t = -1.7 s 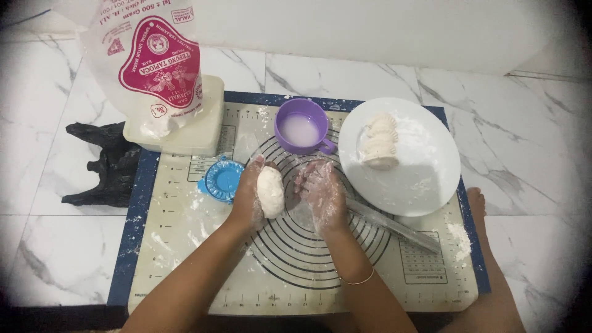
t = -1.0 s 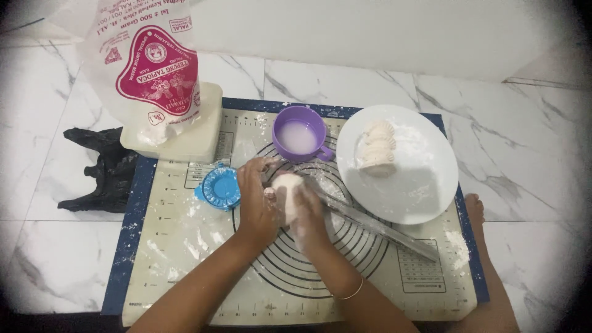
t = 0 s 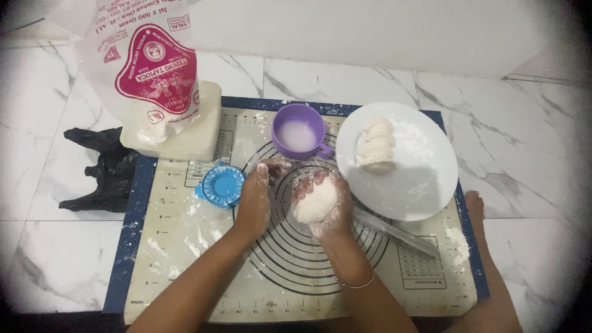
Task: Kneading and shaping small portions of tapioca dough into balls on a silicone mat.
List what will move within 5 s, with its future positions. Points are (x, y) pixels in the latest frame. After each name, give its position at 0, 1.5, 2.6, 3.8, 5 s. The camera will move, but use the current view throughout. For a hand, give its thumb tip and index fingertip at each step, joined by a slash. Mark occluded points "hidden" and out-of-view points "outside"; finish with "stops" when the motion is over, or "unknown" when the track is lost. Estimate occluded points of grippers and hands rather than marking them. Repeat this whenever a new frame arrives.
white tapioca dough lump: (316, 202) (268, 178) (268, 197) (308, 230) (308, 230)
left hand: (263, 163)/(288, 163) (243, 152)/(276, 146) (260, 164)/(280, 181) (290, 190)/(290, 181) (255, 156)/(278, 169)
right hand: (336, 174)/(321, 182) (364, 185)/(301, 149) (353, 178)/(316, 170) (292, 127)/(291, 127) (315, 241)/(331, 192)

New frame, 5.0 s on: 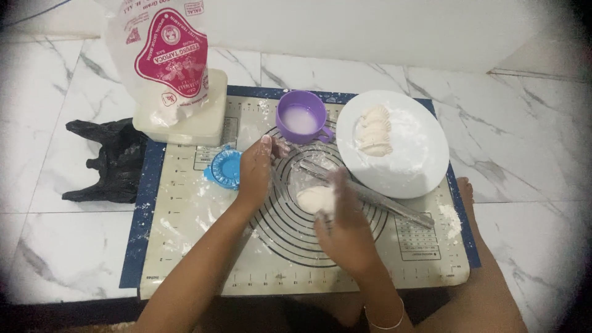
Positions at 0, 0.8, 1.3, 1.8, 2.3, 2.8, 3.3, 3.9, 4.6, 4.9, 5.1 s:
white tapioca dough lump: (317, 200) (311, 200) (306, 200) (304, 206) (300, 204) (306, 211) (302, 235) (298, 227) (302, 191) (299, 197) (298, 201)
left hand: (265, 137)/(285, 151) (268, 137)/(288, 154) (270, 137)/(292, 155) (273, 138)/(292, 157) (271, 138)/(291, 157) (269, 136)/(288, 156) (273, 137)/(290, 151) (270, 135)/(285, 149) (275, 137)/(289, 155) stops
right hand: (322, 216)/(336, 169) (310, 201)/(323, 166) (294, 203)/(304, 186) (294, 200)/(304, 198) (292, 195)/(300, 194) (302, 219)/(305, 198) (287, 237)/(298, 214) (289, 217)/(299, 212) (290, 196)/(299, 172) (286, 206)/(299, 182) (282, 199)/(299, 184)

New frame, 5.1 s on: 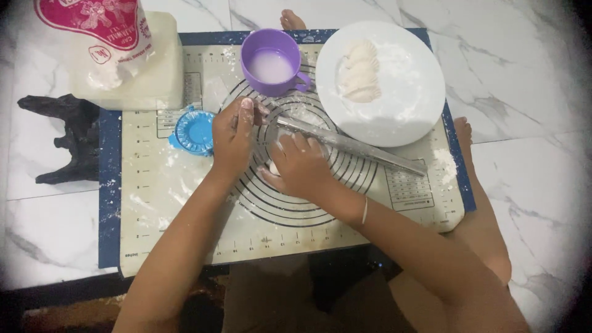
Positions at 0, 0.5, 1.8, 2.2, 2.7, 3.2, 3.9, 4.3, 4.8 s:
white tapioca dough lump: (276, 168) (272, 167) (270, 190) (272, 191) (293, 182) (293, 182) (293, 182) (293, 182) (271, 179)
left hand: (244, 100)/(265, 116) (242, 101)/(263, 116) (239, 98)/(261, 119) (238, 98)/(257, 119) (224, 95)/(251, 117) (224, 97)/(251, 114) (230, 96)/(257, 113) stops
right hand: (261, 168)/(278, 149) (265, 158)/(273, 148) (264, 177)/(271, 174) (265, 178)/(274, 176) (280, 78)/(271, 75) (265, 67)/(259, 56) (316, 181)/(293, 138) (302, 182)/(289, 153) (255, 178)/(270, 159)

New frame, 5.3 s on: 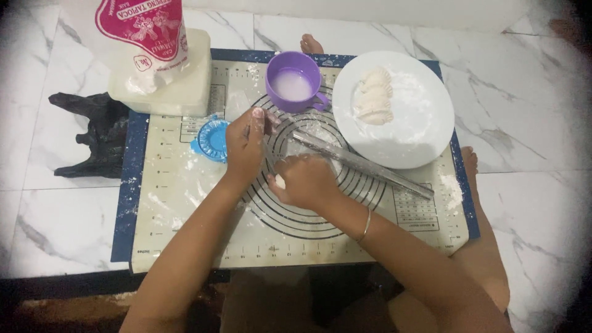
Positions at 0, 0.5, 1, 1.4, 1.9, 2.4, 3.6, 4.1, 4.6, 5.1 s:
white tapioca dough lump: (280, 181) (302, 161) (303, 190) (290, 199) (282, 198) (287, 197) (294, 197) (294, 197) (294, 197) (299, 197)
left hand: (254, 109)/(276, 127) (246, 106)/(271, 125) (251, 105)/(274, 127) (252, 106)/(275, 125) (253, 107)/(276, 125) (225, 124)/(219, 117) (228, 223)/(207, 185) (229, 210)/(231, 185) (208, 222)/(215, 215) (232, 204)/(228, 205)
right hand: (272, 178)/(282, 171) (293, 168)/(301, 154) (307, 208)/(307, 179) (280, 216)/(283, 178) (273, 195)/(277, 181) (273, 205)/(276, 179) (295, 218)/(292, 177) (296, 218)/(291, 177) (296, 218)/(292, 179) (301, 218)/(299, 170)

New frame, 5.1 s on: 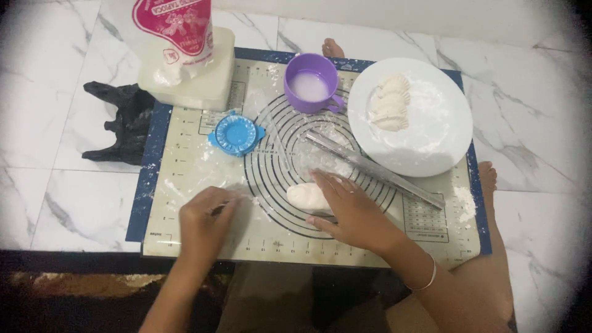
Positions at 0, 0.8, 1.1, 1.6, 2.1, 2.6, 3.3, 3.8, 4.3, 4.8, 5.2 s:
white tapioca dough lump: (308, 196) (317, 194) (293, 191) (306, 182) (320, 171) (320, 154) (310, 158) (327, 157) (353, 162) (347, 128) (306, 126)
left hand: (242, 196)/(238, 198) (316, 224)/(311, 188) (337, 207)/(337, 180) (344, 189)/(339, 175) (319, 152)/(323, 174) (303, 119)/(325, 127) (299, 112)/(318, 141) (337, 158)/(339, 145) (289, 135)/(306, 105) (301, 126)/(318, 102) (273, 115)/(321, 112)
right hand: (308, 216)/(311, 169) (371, 193)/(380, 146) (370, 188)/(373, 146) (371, 187)/(372, 151) (368, 186)/(368, 155) (356, 180)/(353, 154) (361, 183)/(346, 165) (337, 153)/(315, 136) (355, 129)/(337, 153) (324, 119)/(331, 134) (299, 128)/(305, 113)

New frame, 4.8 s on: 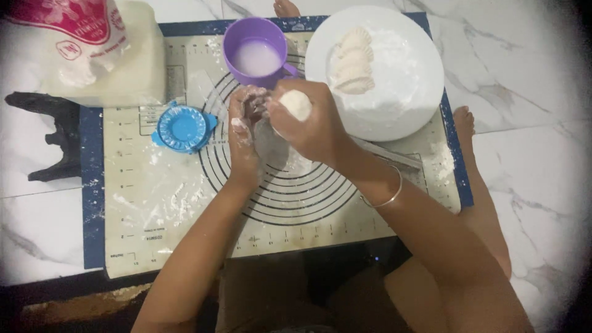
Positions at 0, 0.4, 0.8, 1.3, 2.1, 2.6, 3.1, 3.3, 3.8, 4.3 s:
white tapioca dough lump: (295, 106) (254, 109) (260, 133) (265, 149) (266, 142) (302, 128) (303, 156) (309, 146) (288, 122) (259, 137)
left hand: (240, 112)/(262, 79) (215, 102)/(273, 89) (215, 101)/(265, 104) (245, 108)/(278, 141) (238, 103)/(269, 129) (235, 96)/(282, 88) (240, 106)/(288, 97) (247, 106)/(292, 101) (248, 104)/(288, 96) (226, 102)/(261, 115)
right hand: (265, 100)/(278, 117) (241, 115)/(248, 94) (280, 133)/(269, 96) (298, 127)/(282, 121) (271, 151)/(282, 101) (285, 134)/(305, 91) (293, 130)/(288, 130) (298, 122)/(294, 123) (294, 96)/(285, 82) (343, 98)/(291, 107)

